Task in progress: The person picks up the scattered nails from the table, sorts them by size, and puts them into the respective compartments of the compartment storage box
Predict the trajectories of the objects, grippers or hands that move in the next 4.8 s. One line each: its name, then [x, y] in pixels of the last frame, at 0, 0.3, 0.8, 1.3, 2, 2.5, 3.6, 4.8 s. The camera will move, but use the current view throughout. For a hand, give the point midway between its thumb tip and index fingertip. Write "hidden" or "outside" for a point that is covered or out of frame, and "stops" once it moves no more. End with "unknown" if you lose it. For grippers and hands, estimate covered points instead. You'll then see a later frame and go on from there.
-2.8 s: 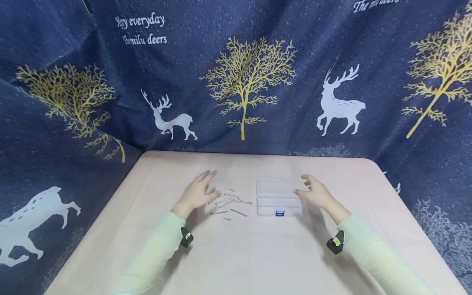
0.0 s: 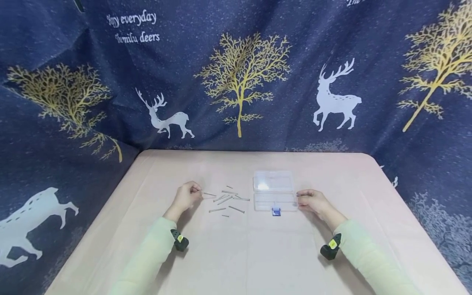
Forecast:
long silver nail: [209, 194] [217, 190] [237, 187] [261, 189] [271, 190] [272, 195] stops
left hand: [199, 193] [205, 190] [227, 188] [248, 187] [264, 189] [262, 187] [224, 191] [222, 187]

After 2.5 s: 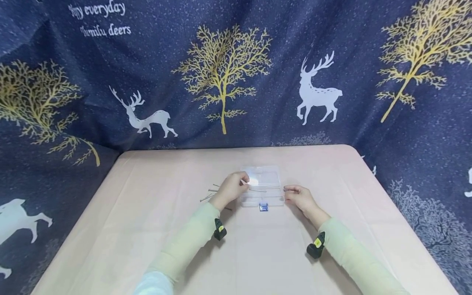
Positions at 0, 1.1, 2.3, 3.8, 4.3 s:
long silver nail: [215, 190] [215, 190] [215, 190] [249, 188] [252, 189]
left hand: [248, 184] [210, 191] [207, 187] [241, 186] [245, 185]

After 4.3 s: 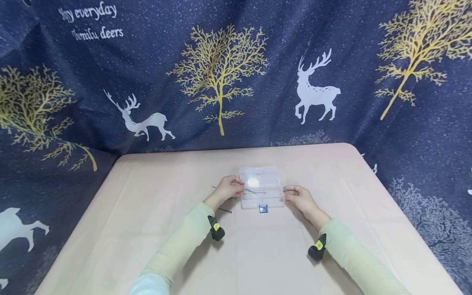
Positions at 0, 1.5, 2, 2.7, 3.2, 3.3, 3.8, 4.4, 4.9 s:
long silver nail: [224, 210] hidden hidden hidden [228, 205] [229, 204] [228, 203] [234, 192] [249, 189]
left hand: [243, 187] [231, 215] [230, 216] [230, 210] [231, 205] [230, 203] [224, 195] [228, 189] [238, 184]

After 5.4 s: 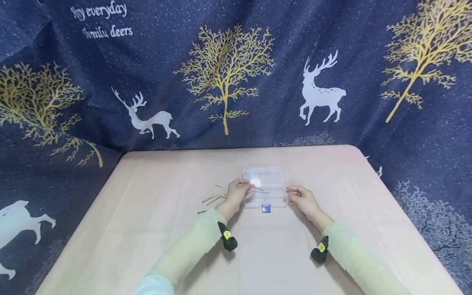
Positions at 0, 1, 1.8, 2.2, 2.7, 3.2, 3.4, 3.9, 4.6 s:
left hand: [249, 184] [243, 182] [239, 199] [239, 202] [238, 200] [237, 199] [236, 196] [235, 192] [233, 188]

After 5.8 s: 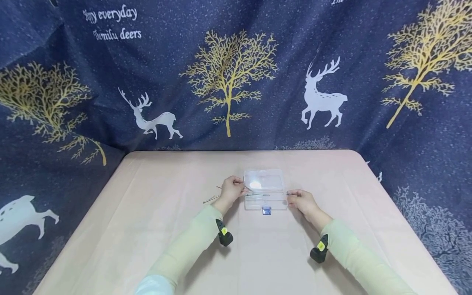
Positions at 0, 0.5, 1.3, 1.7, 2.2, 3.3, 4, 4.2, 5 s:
long silver nail: [249, 188] [254, 191] [257, 194] hidden hidden hidden hidden hidden hidden
left hand: [243, 185] [248, 187] [252, 185] [246, 181] [232, 184] [217, 217] [217, 221] [217, 221] [220, 213]

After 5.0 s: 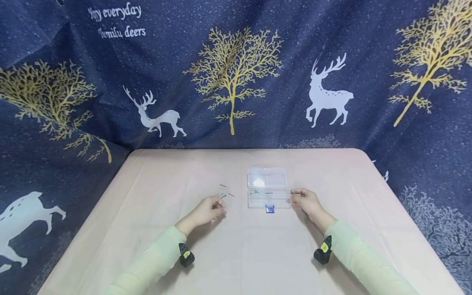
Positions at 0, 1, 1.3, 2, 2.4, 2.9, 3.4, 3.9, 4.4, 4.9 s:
short silver nail: [224, 214] [245, 207] [249, 201] [254, 199] stops
left hand: [224, 211] [244, 200] [250, 194] [255, 193] [249, 185] [238, 192] [229, 196] stops

